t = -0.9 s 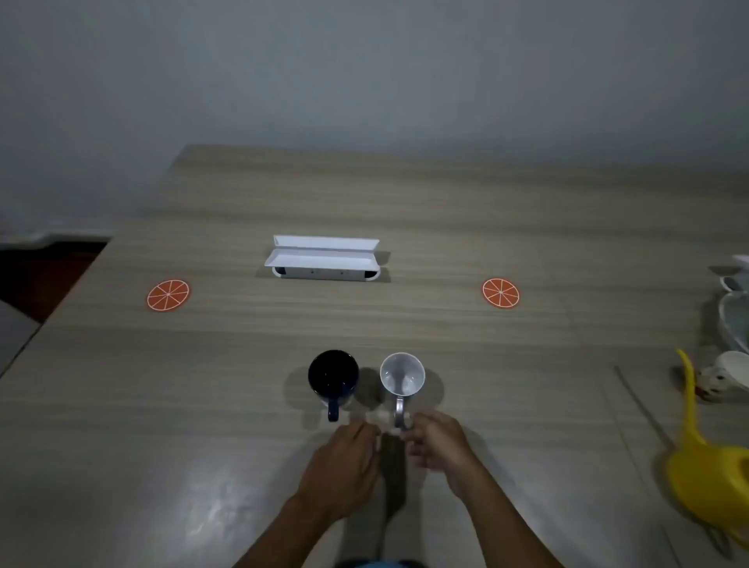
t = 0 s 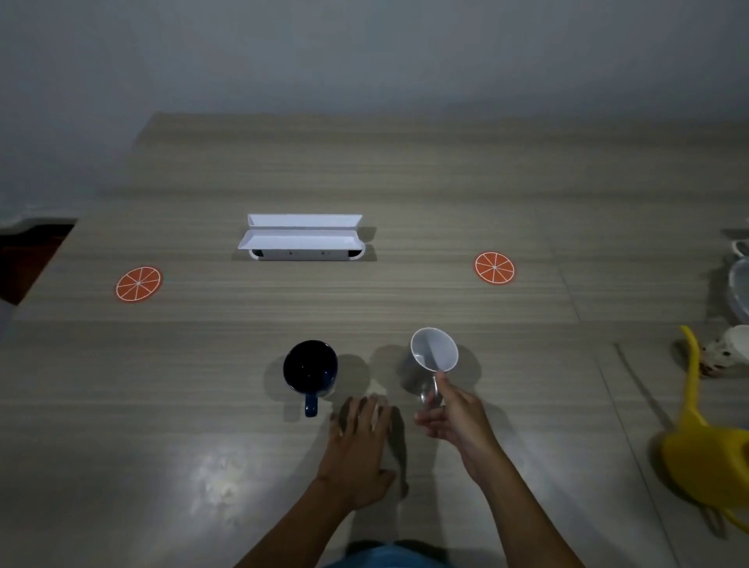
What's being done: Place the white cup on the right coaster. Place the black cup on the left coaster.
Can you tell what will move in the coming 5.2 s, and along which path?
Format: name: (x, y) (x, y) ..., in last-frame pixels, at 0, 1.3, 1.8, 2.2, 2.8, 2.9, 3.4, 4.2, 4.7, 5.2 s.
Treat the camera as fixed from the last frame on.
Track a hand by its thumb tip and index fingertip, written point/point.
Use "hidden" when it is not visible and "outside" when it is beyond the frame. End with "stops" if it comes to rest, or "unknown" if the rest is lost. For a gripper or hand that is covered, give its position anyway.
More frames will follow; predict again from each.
white cup: (431, 358) (512, 253) stops
black cup: (310, 370) (310, 370) (310, 370) (310, 370) (310, 370) (310, 370) (310, 370) (310, 370) (303, 373) (185, 350)
left hand: (396, 469)/(385, 401) (463, 352)/(428, 318) (463, 354)/(429, 323) (462, 354)/(428, 323) (460, 351)/(426, 321) (462, 350)/(428, 320) (379, 453)/(379, 413) (298, 413)/(315, 410) (276, 386)/(306, 400) (151, 364)/(187, 362)
right hand: (439, 372)/(425, 402) (516, 271)/(504, 278) (512, 267)/(501, 273) (514, 267)/(503, 274) (506, 278)/(503, 273) (507, 290)/(503, 285) (415, 415)/(418, 395) (360, 454)/(398, 410) (347, 450)/(376, 411) (284, 428)/(326, 399)

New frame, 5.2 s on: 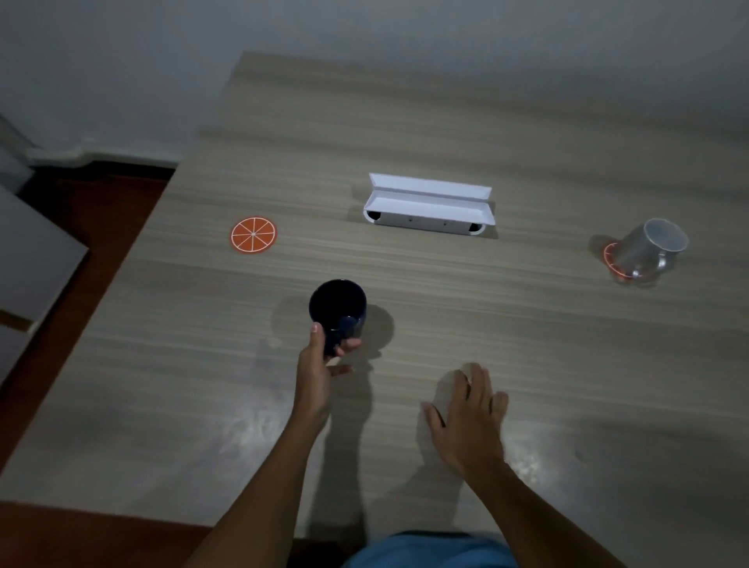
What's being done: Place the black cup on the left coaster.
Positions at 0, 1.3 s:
black cup: (338, 312) (236, 213)
left hand: (320, 324)/(347, 325) (220, 217)/(246, 221)
right hand: (425, 402)/(459, 377) (314, 356)/(335, 315)

